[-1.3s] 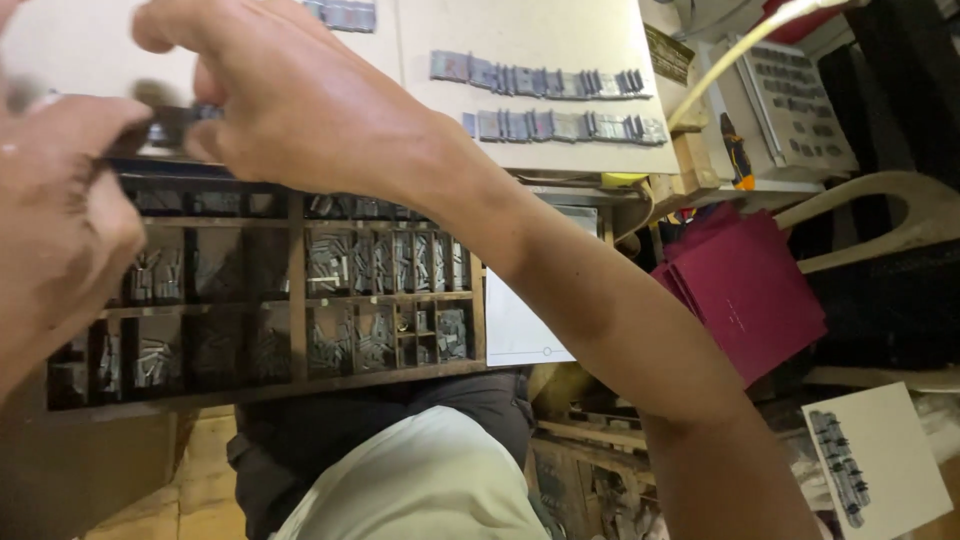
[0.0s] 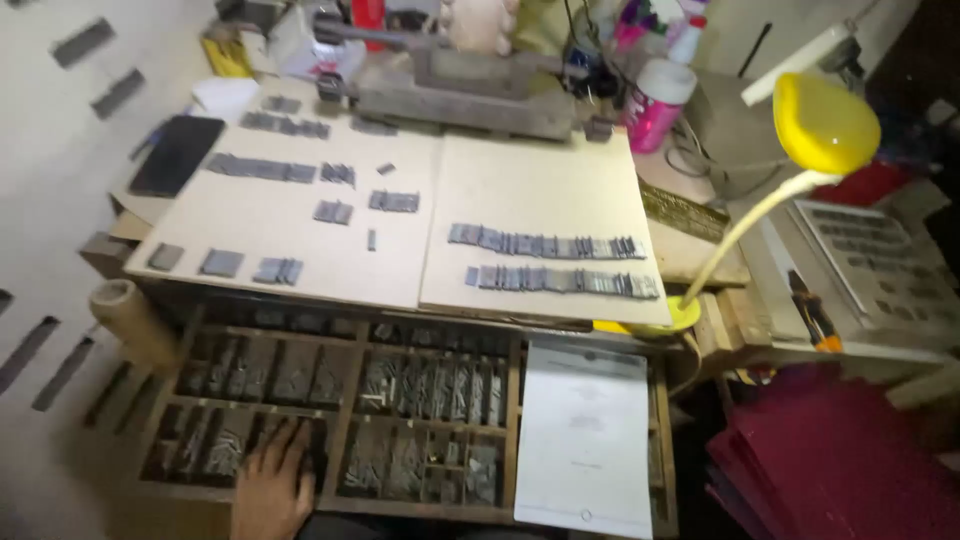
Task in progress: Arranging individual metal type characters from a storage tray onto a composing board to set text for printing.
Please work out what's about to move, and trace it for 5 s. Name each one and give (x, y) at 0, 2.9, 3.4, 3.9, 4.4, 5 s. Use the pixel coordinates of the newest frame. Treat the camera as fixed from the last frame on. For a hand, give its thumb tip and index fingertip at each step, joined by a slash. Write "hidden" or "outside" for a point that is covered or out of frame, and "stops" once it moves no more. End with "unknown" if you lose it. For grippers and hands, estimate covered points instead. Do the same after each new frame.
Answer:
left hand: (308, 463)/(308, 426) (384, 453)/(383, 459) (368, 466)/(366, 482) (374, 465)/(362, 486) (379, 462)/(377, 459) (377, 459)/(381, 445)

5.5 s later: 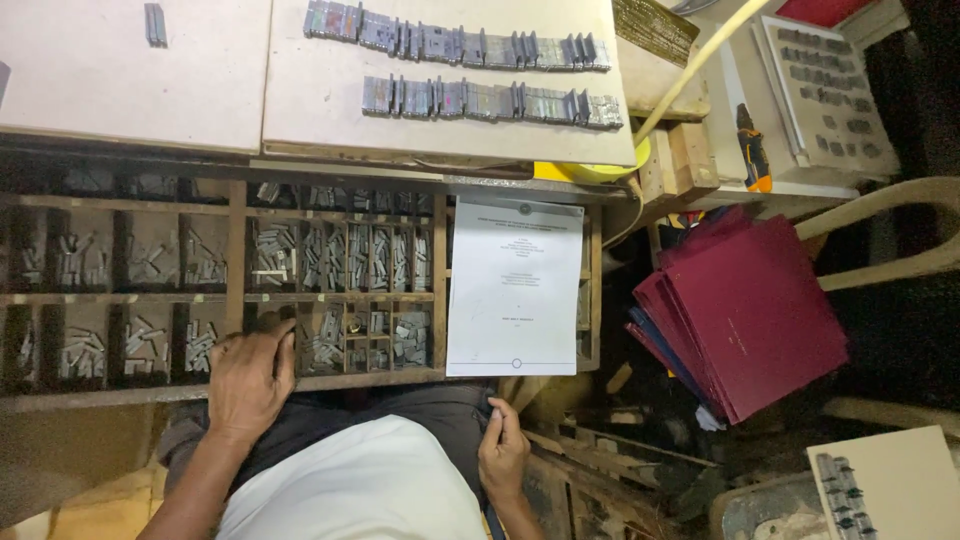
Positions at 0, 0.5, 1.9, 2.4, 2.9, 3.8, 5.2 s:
left hand: (289, 342)/(291, 327) (344, 348)/(366, 320) (324, 135)/(363, 55) (361, 118)/(374, 65) (370, 117)/(385, 85) (387, 118)/(392, 77) (382, 136)/(396, 97)
right hand: (497, 416)/(491, 401) (485, 383)/(475, 371) unknown

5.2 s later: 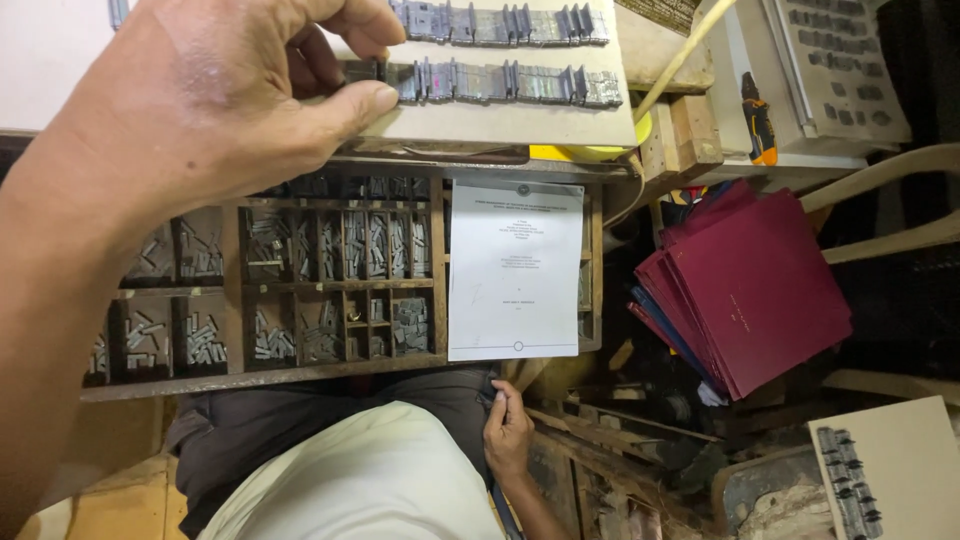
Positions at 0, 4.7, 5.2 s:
left hand: (370, 106)/(382, 64) (248, 53)/(262, 0) outside

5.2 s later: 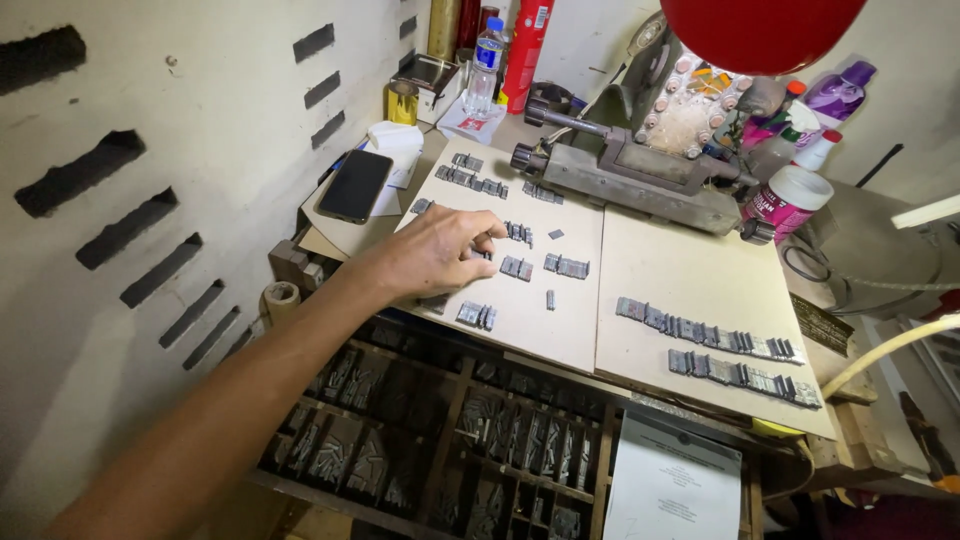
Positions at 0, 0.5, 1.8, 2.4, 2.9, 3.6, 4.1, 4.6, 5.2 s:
short block of metal type with raised spacers: (516, 268) (521, 270) (520, 272) (545, 318) (544, 344) stops
left hand: (488, 269)/(498, 240) (503, 269)/(521, 241) (491, 269)/(519, 242) (499, 307)/(521, 312) (503, 330)/(510, 339) (479, 289)/(516, 276) (496, 321)/(533, 319) (498, 319)/(532, 317) (522, 334)/(534, 316)

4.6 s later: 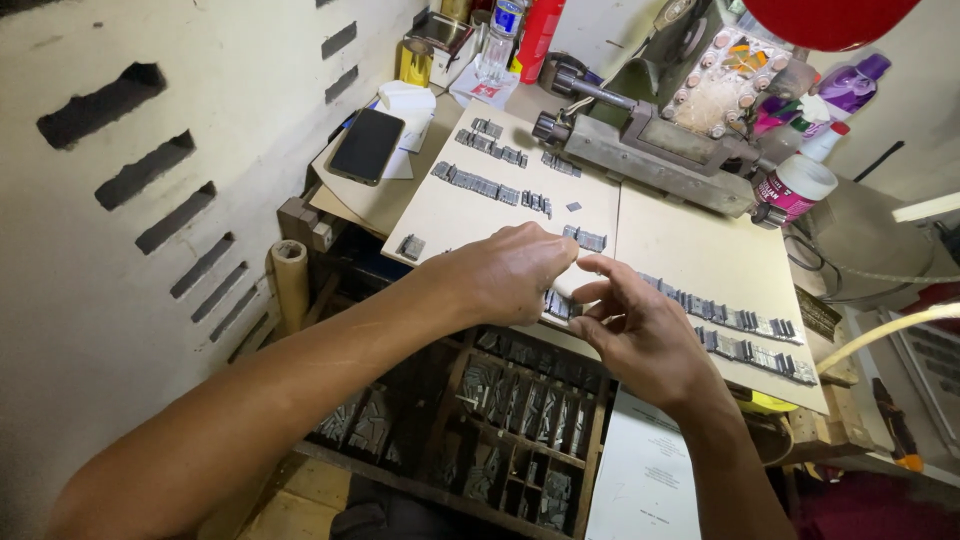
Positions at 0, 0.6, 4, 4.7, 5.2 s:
left hand: (519, 282)/(553, 282) (542, 298)/(554, 281) (446, 456)/(430, 473) stops
right hand: (576, 327)/(573, 259) (572, 325)/(569, 260) outside outside outside

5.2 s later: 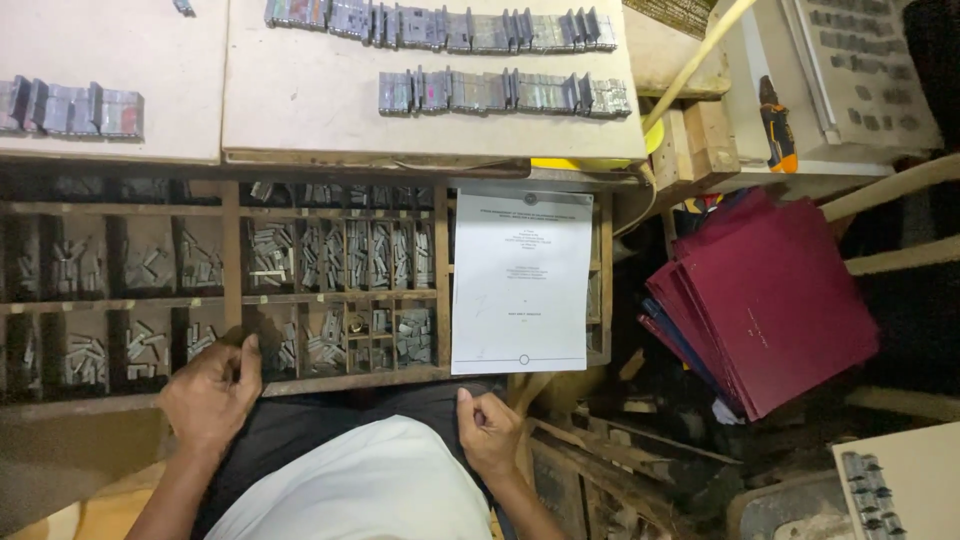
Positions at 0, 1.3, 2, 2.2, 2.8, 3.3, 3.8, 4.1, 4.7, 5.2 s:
right hand: (464, 393)/(477, 426) (462, 392)/(476, 424) (462, 391)/(474, 423) (462, 391)/(475, 424) (462, 391)/(477, 426) (461, 392)/(475, 425) (477, 398)/(473, 408) (548, 457)/(558, 495) (577, 341)/(595, 335) (568, 340)/(566, 342)

